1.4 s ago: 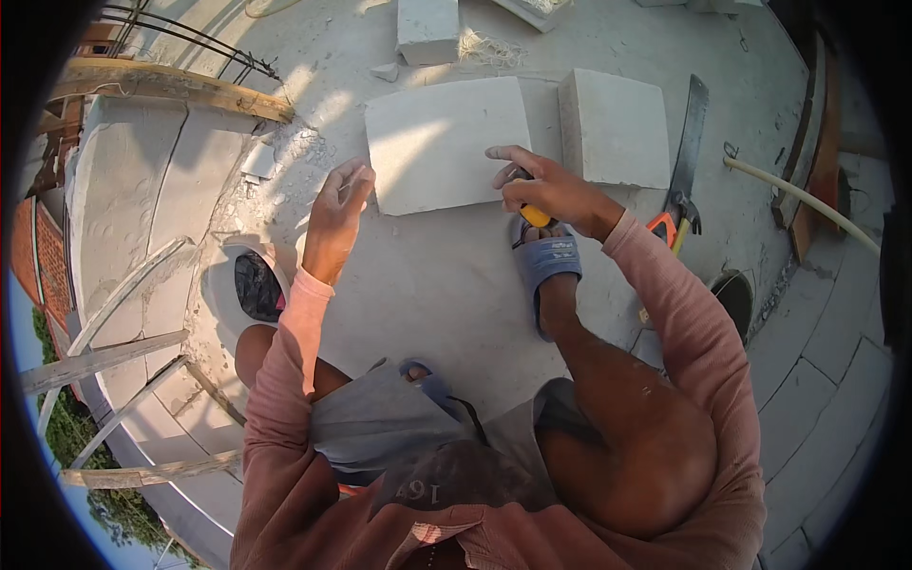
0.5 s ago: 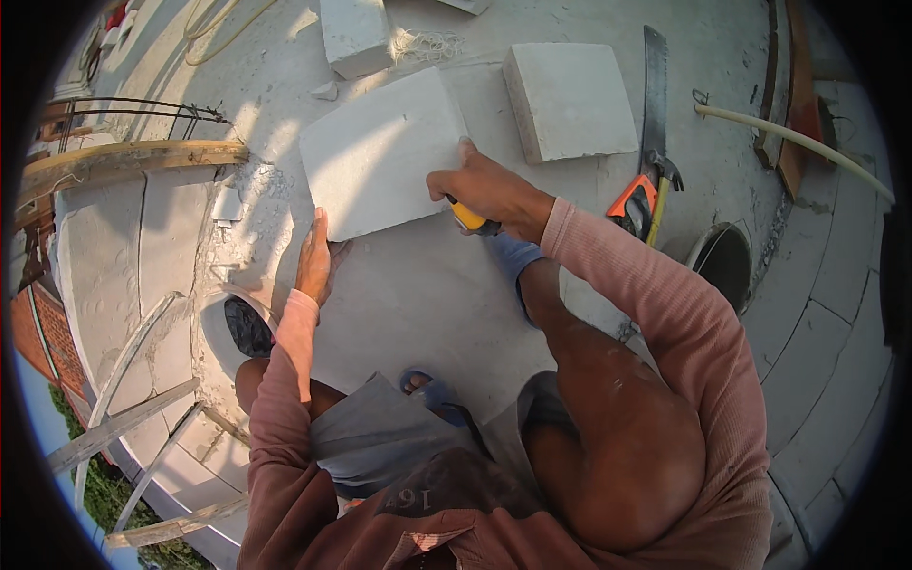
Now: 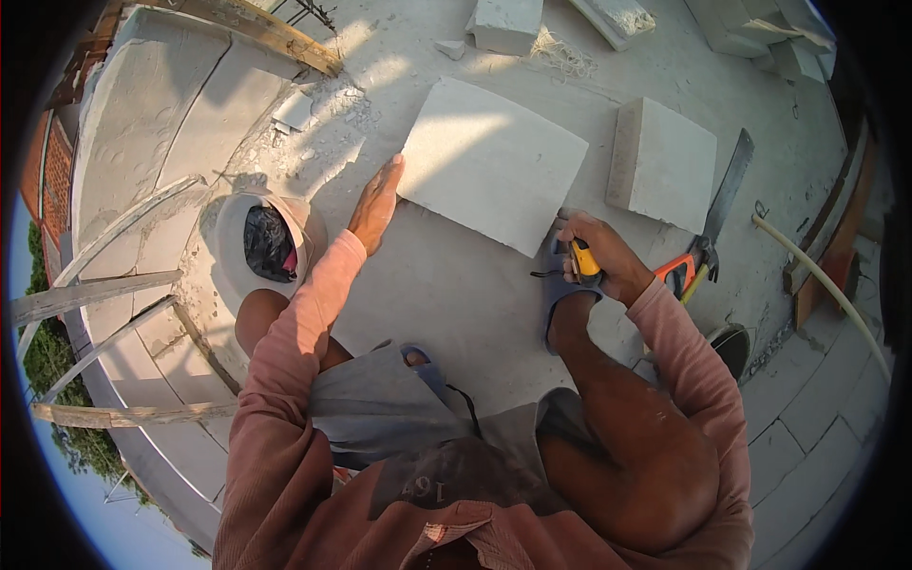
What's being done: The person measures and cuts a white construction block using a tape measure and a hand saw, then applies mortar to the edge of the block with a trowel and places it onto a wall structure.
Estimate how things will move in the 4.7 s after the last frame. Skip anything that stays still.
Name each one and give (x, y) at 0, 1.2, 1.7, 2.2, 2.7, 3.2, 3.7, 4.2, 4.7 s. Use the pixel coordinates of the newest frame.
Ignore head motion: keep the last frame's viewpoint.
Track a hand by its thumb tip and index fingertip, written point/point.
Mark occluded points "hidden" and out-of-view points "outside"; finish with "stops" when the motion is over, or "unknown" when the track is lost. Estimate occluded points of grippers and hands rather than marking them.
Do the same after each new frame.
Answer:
yellow and black tape measure: (583, 262) (390, 245) (380, 256) (378, 234) (376, 234) (384, 237) (354, 192) (352, 162) (349, 159)
left hand: (395, 155)/(395, 159) (414, 238)/(402, 201) (392, 212)/(401, 213) (397, 196)/(410, 197) (397, 193)/(408, 197) (403, 194)/(410, 199) (389, 187)/(387, 189) (390, 171)/(392, 172) (387, 173)/(391, 170)
right hand: (565, 223)/(568, 229) (399, 215)/(406, 212) (398, 180)/(406, 172) (412, 165)/(416, 152) (409, 162)/(410, 151) (417, 167)/(412, 155) (442, 208)/(443, 182) (428, 185)/(438, 167) (426, 183)/(434, 166)

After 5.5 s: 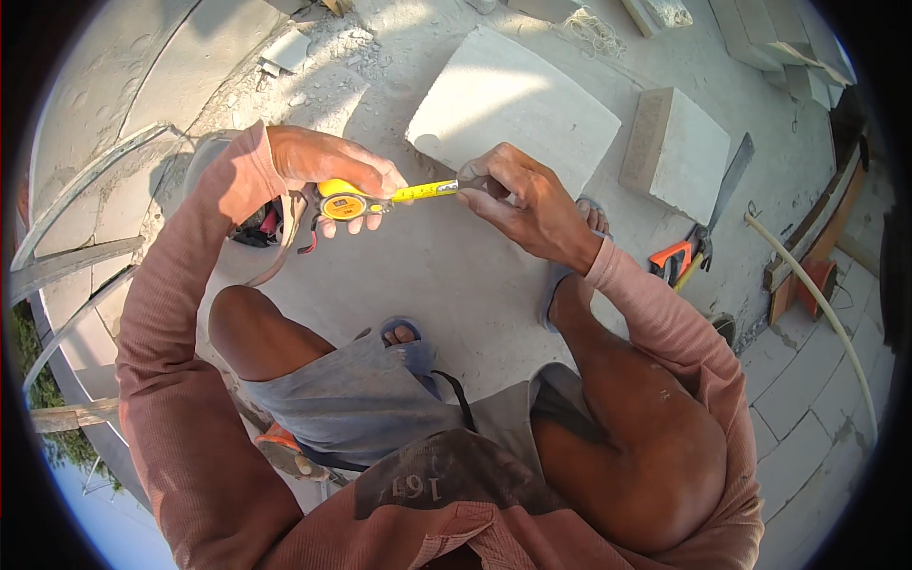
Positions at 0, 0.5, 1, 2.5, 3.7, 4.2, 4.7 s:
large white construction block: (513, 114) (513, 114) (513, 114) (505, 100) (491, 72) (486, 75) (496, 82)
yellow and black tape measure: (343, 202) (527, 142) (687, 144) (699, 159) stops
hand saw with orange handle: (707, 221) (707, 221) (707, 221) (730, 253) (600, 327) (600, 337) (585, 342)
left hand: (390, 187)/(397, 193) (556, 128)/(536, 100) (415, 30)/(397, 29) (522, 92)/(418, 23) outside/(514, 1) outside (528, 10)/(536, 10)
right hand: (469, 197)/(469, 169) (551, 171)/(530, 144) (687, 128)/(677, 130) (724, 276)/(701, 287) (561, 379)/(566, 398) (553, 388)/(562, 405) (555, 420)/(561, 436)

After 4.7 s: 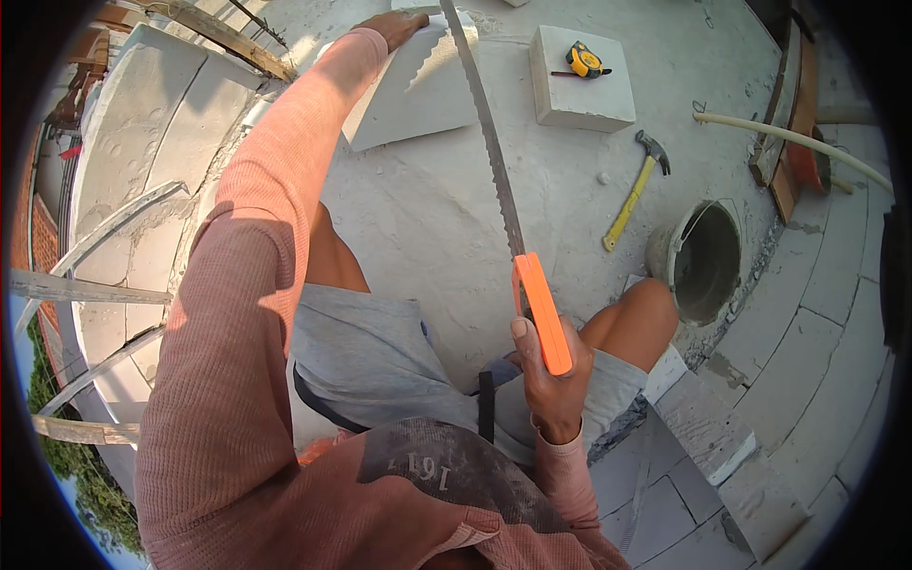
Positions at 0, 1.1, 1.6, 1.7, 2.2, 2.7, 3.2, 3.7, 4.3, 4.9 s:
large white construction block: (416, 85) (423, 94) (420, 100) (417, 102) (423, 103) (424, 104) (422, 98) (417, 101) (424, 92) (426, 97)
hand saw with orange handle: (510, 221) (481, 207) (492, 248) (491, 261) (497, 264) (484, 223) (485, 171) (477, 186) (502, 246) (490, 183)
left hand: (412, 23)/(422, 22) (429, 39)/(416, 30) (442, 77)/(420, 52) (440, 73)/(417, 50) (446, 70)/(419, 54) (446, 70)/(423, 54) (444, 64)/(420, 48) (440, 68)/(415, 52) (451, 67)/(426, 53) (448, 60)/(424, 45)
right hand: (515, 318)/(535, 344) (469, 291)/(489, 312) (482, 341)/(500, 357) (479, 360)/(496, 378) (493, 356)/(508, 372) (476, 295)/(489, 307) (481, 232)/(497, 252) (474, 257)/(489, 273) (503, 331)/(509, 340) (492, 248)/(500, 262)

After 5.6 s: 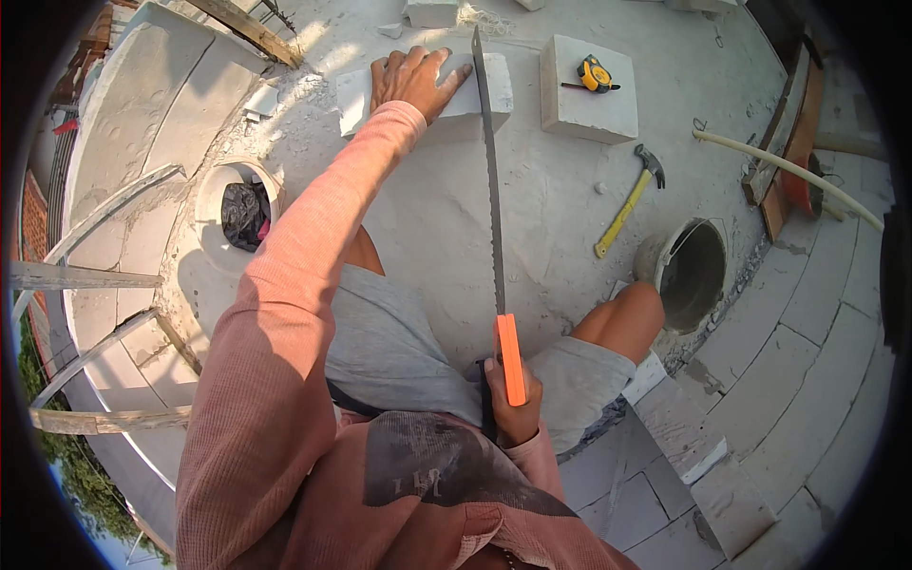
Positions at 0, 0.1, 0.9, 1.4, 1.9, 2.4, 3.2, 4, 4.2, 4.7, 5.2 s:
hand saw with orange handle: (497, 256) (494, 225) (498, 261) (501, 240) (497, 214) (493, 182) (506, 168) (496, 208) (492, 216) (500, 227) (508, 233)
right hand: (491, 356)/(494, 357) (492, 315)/(497, 324) (492, 341)/(498, 347) (501, 330)/(507, 333) (494, 277)/(500, 285) (484, 244)/(490, 256) (503, 247)/(512, 260) (492, 285)/(498, 294) (482, 281)/(487, 286) (495, 290)/(501, 299) (505, 294)/(509, 305)

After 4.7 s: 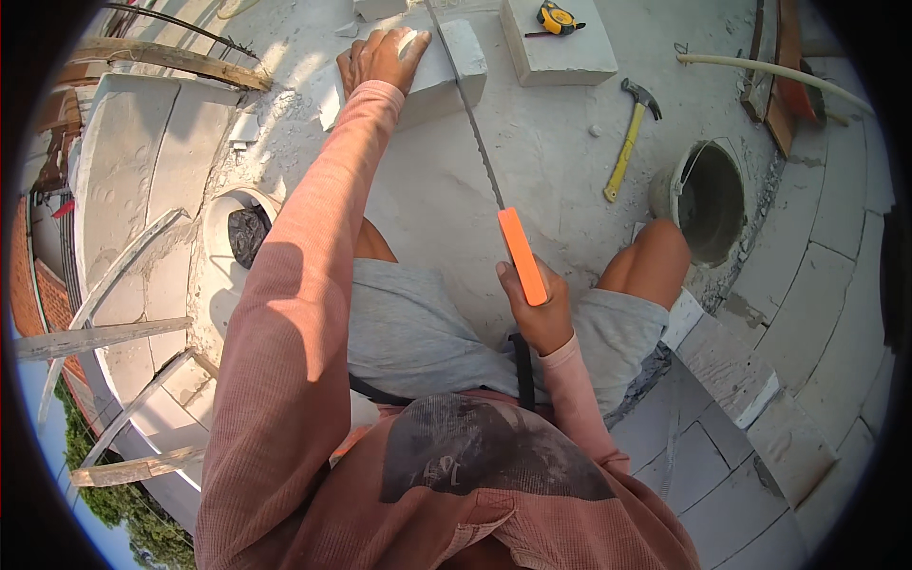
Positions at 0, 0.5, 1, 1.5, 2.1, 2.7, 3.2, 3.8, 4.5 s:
large white construction block: (413, 77) (415, 77) (416, 79) (371, 65) (413, 75) stops
hand saw with orange handle: (496, 192) (503, 196) (593, 220) (560, 242) (522, 210) (496, 242) (478, 178) (488, 206) (476, 150)
left hand: (429, 37)/(406, 29) (424, 28)/(398, 21) (421, 87)/(407, 11) (364, 43)/outside (414, 69)/(394, 8) (418, 81)/(402, 10) (417, 81)/(409, 10) (417, 87)/(408, 15) (421, 77)/(409, 5)
right hand: (503, 258)/(513, 266) (513, 259)/(521, 271) (572, 293)/(565, 313) (504, 305)/(520, 312) (510, 287)/(527, 305) (495, 335)/(514, 344) (477, 247)/(495, 260) (491, 286)/(507, 298) (483, 226)/(500, 245)

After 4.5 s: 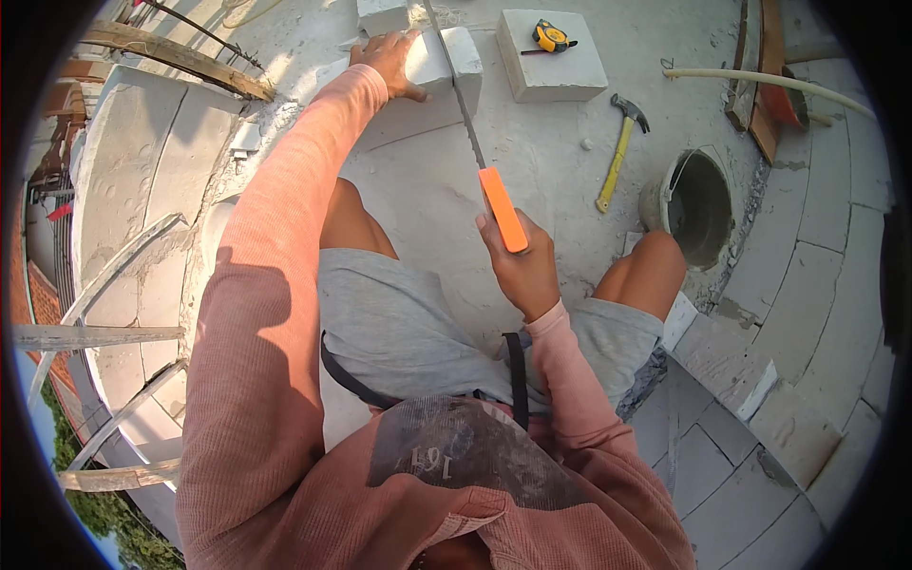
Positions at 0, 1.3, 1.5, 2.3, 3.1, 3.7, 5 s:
large white construction block: (413, 85) (421, 97) (423, 95) (425, 93) (419, 96) (440, 105) (414, 98)
hand saw with orange handle: (479, 157) (515, 118) stops
claw hammer with yellow handle: (621, 151) (626, 133) (623, 142) (599, 169) (543, 155) (580, 200) (524, 135)
left hand: (424, 92)/(414, 23) (417, 108)/(422, 41) (421, 110)/(426, 41) (426, 109)/(429, 39) (434, 96)/(427, 25) unknown
right hand: (486, 228)/(501, 247) (596, 152)/(610, 141) (611, 157)/(630, 162) (587, 152)/(566, 158) (542, 139)/(522, 158) (576, 185)/(565, 196) (519, 122)/(509, 145)

